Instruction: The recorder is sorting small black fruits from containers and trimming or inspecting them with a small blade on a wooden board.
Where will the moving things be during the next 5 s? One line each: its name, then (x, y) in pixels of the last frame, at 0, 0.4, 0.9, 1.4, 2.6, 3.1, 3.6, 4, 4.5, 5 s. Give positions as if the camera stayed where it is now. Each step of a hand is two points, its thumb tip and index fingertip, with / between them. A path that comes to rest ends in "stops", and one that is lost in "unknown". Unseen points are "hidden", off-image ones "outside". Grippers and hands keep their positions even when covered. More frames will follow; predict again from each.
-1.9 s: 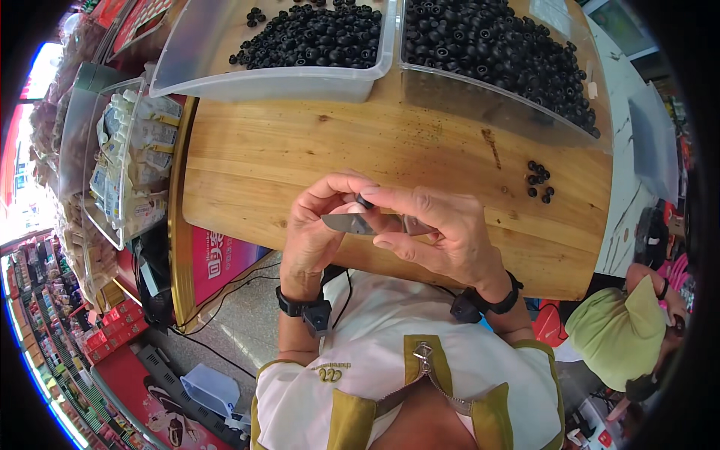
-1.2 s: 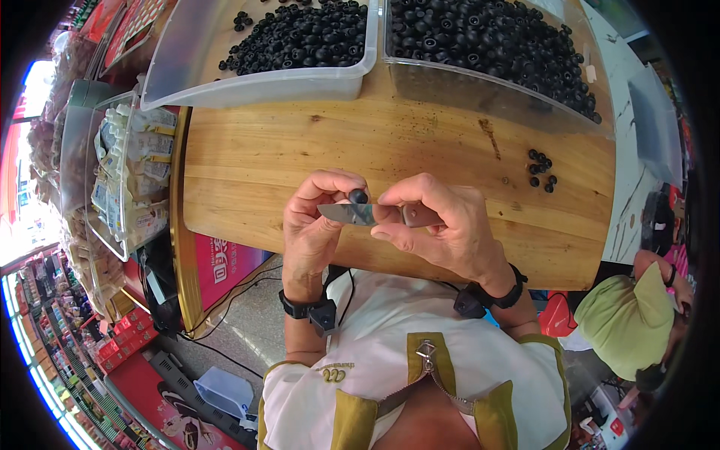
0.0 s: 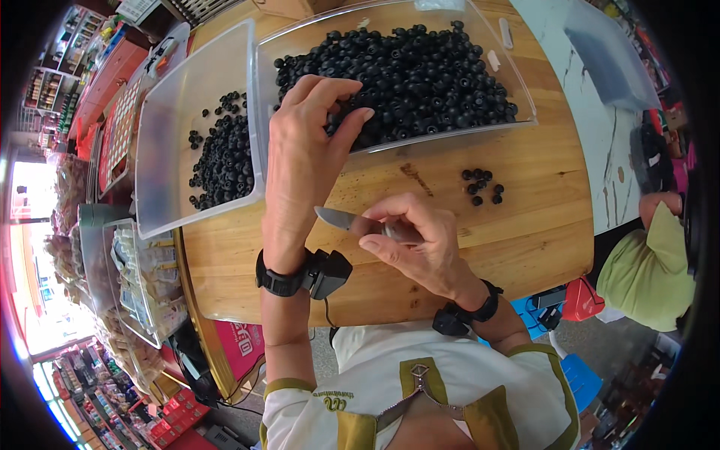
small steel knife: (367, 226) (363, 231) (343, 256) (323, 269) (353, 222) (362, 232) (363, 231) (342, 262) (325, 266) (321, 276)
small round black fruit: hidden hidden (319, 231) (303, 252) (193, 202) hidden hidden hidden hidden hidden
small round black fruit: hidden hidden hidden hidden hidden hidden (332, 105) (286, 245) (295, 255) (300, 262)
left hand: (365, 112)/(355, 87) (365, 109)/(352, 94) (305, 252)/(304, 224) (297, 260)/(294, 242) (207, 200)/(185, 185) (349, 122)/(351, 95) (328, 119)/(319, 102) (285, 259)/(274, 233) (298, 271)/(284, 250) (300, 278)/(291, 260)
right hand: (366, 240)/(376, 216) (364, 248)/(371, 224) (345, 272)/(329, 222) (331, 283)/(309, 249) (356, 238)/(356, 210) (360, 252)/(367, 218) (359, 252)/(365, 222) (346, 278)/(344, 253) (332, 280)/(326, 261) (324, 292)/(321, 270)

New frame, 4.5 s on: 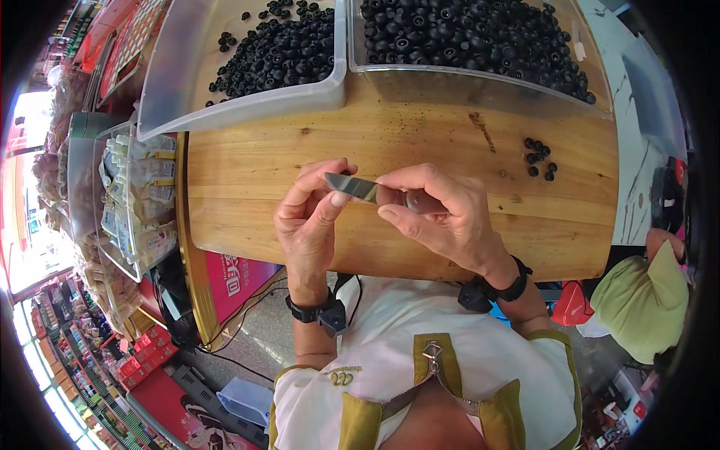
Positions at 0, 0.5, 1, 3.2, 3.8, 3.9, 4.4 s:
small steel knife: (385, 195) (379, 206) (416, 164) (446, 166) (452, 168) (453, 169) (417, 176)
small round black fruit: (344, 177) (350, 185) (334, 208) hidden hidden hidden hidden
small round black fruit: hidden hidden hidden (444, 33) (397, 129) (380, 153) (359, 184)
left hand: (343, 197)/(332, 168) (349, 204)/(337, 182) (339, 230)/(320, 200) (435, 43)/(443, 19) (385, 135)/(388, 114) (366, 160)/(369, 142) (351, 196)/(349, 166)
right hand: (389, 213)/(388, 189) (378, 227)/(380, 198) (414, 181)/(416, 160) (441, 183)/(454, 154) (453, 189)/(455, 156) (452, 189)/(453, 155) (420, 194)/(417, 168)

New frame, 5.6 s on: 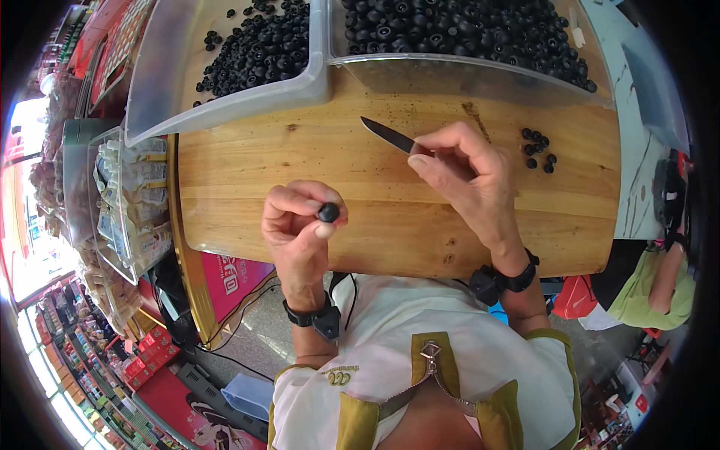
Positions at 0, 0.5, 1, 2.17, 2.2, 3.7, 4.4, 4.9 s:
small steel knife: (417, 150) (418, 159) (424, 172) (387, 213) (387, 213) (387, 207) (390, 205) (408, 169)
small round black fruit: (328, 213) (204, 82) hidden hidden hidden hidden hidden hidden
small round black fruit: hidden hidden hidden (371, 183) (371, 183) (364, 188) (362, 193) (253, 140)
left hand: (329, 228)/(306, 210) (213, 91)/(195, 73) (456, 38)/(465, 17) (363, 195)/(365, 170) (362, 195)/(364, 171) (354, 201)/(352, 178) (353, 210)/(354, 179) (255, 151)/(236, 136)
right hand: (414, 164)/(420, 150) (417, 177)/(427, 158) (421, 191)/(436, 160) (398, 228)/(377, 171) (398, 227)/(376, 171) (391, 221)/(390, 193) (395, 222)/(392, 192) (410, 183)/(411, 160)

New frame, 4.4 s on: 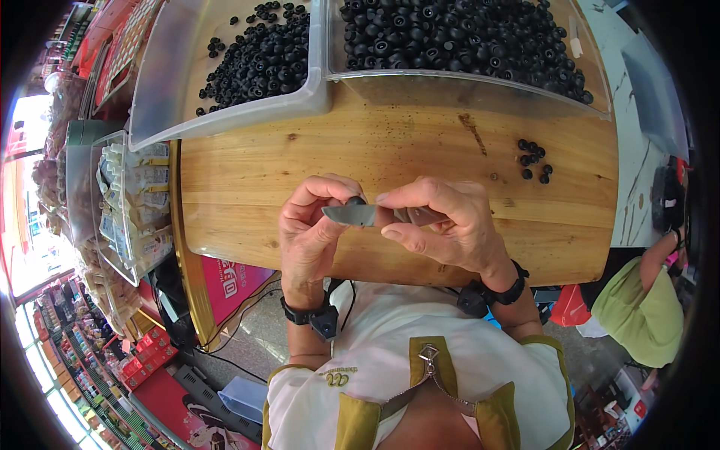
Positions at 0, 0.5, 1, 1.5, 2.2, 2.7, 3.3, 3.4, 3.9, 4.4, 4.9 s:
small steel knife: (382, 216) (401, 180) (415, 193) (426, 193) (380, 210) (381, 204) (382, 213) (383, 203) (413, 162) (432, 157) (447, 165)
small round black fruit: (356, 204) (250, 152) hidden hidden hidden hidden hidden hidden hidden hidden hidden
small round black fruit: hidden hidden hidden (487, 46) (361, 183) (355, 184) (353, 197) (348, 195) (215, 101) hidden hidden
left hand: (347, 221)/(348, 190) (252, 162)/(234, 148) (480, 67)/(491, 39) (480, 67)/(485, 38) (346, 195)/(346, 164) (340, 200)/(342, 170) (341, 215)/(344, 185) (336, 211)/(337, 189) (225, 96)/(206, 75) (372, 24)/(366, 7) (368, 133)/(366, 87)
right hand: (388, 232)/(385, 203) (403, 194)/(404, 172) (422, 209)/(431, 158) (429, 214)/(443, 164) (396, 221)/(374, 175) (393, 215)/(382, 183) (391, 219)/(384, 196) (391, 217)/(382, 195) (419, 179)/(418, 157) (435, 178)/(440, 145) (450, 192)/(452, 156)

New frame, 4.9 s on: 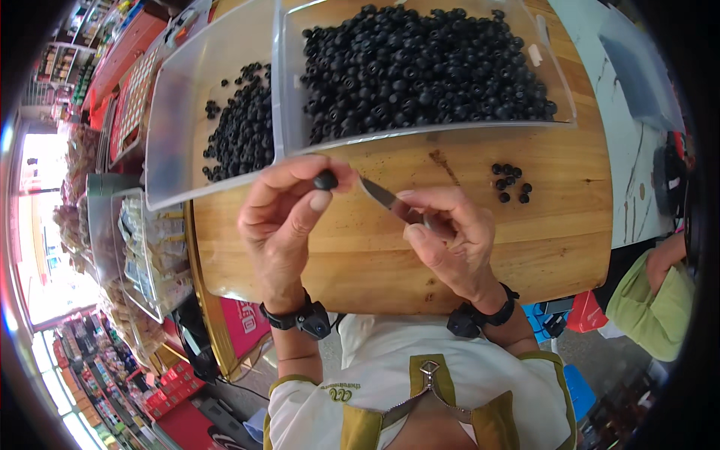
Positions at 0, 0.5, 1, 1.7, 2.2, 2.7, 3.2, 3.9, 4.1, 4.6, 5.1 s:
small steel knife: (403, 209) (351, 258) (355, 247) (354, 254) (375, 211) (376, 216) (374, 224) (350, 248) (347, 250) (350, 246) (353, 249)
small round black fruit: (325, 180) (332, 236) (332, 234) (332, 240) (305, 274) hidden hidden hidden hidden hidden hidden
small round black fruit: hidden hidden hidden hidden hidden hidden hidden (329, 221) (331, 226) (330, 231) (329, 237)
left hand: (323, 197)/(314, 161) (322, 249)/(320, 225) (325, 249)/(323, 224) (323, 259)/(322, 234) (294, 282)/(291, 265) (283, 134)/(275, 104) (336, 105)/(331, 88) (322, 233)/(322, 210) (324, 237)/(324, 214) (320, 247)/(320, 223) (318, 253)/(322, 228)
right hand: (409, 232)/(405, 201) (370, 268)/(338, 228) (371, 259)/(348, 228) (366, 264)/(350, 242) (381, 227)/(371, 206) (384, 234)/(376, 207) (381, 237)/(374, 208) (365, 258)/(346, 214) (361, 262)/(339, 222) (361, 257)/(342, 226) (363, 258)/(346, 227)

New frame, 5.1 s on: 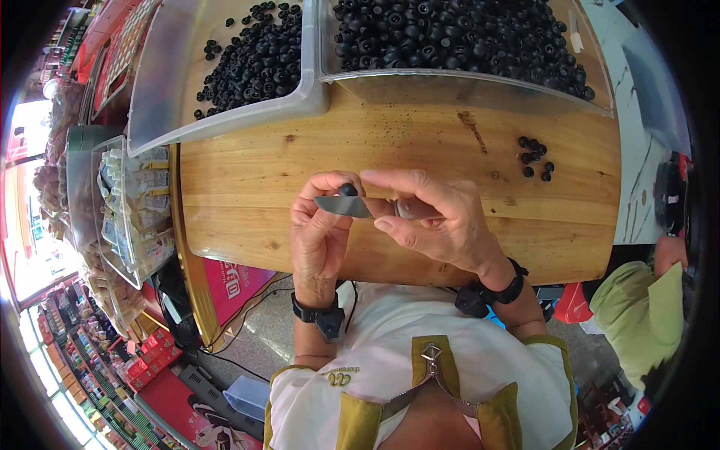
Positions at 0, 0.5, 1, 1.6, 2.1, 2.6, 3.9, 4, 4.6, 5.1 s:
small steel knife: (377, 208) (407, 163) (408, 176) (411, 187) (420, 184) (426, 181) (370, 194) (369, 194) (367, 222) (365, 225)
small round black fruit: (348, 191) (206, 101) hidden hidden hidden hidden hidden hidden hidden hidden
small round black fruit: hidden hidden hidden hidden hidden (439, 38) (327, 195) (327, 195) (344, 201) (345, 197)
left hand: (334, 209)/(339, 181) (212, 110)/(195, 89) (429, 53)/(435, 31) (425, 48)/(440, 32) (452, 32)/(470, 11) (436, 42)/(444, 27) (316, 199)/(327, 159) (316, 200)/(328, 158) (335, 206)/(334, 185) (340, 202)/(340, 181)
right hand: (386, 220)/(372, 181) (410, 182)/(413, 139) (411, 199)/(421, 144) (418, 207)/(418, 163) (426, 205)/(426, 158) (430, 203)/(429, 156) (385, 212)/(386, 159) (383, 215)/(384, 160) (377, 234)/(363, 177) (377, 240)/(353, 190)

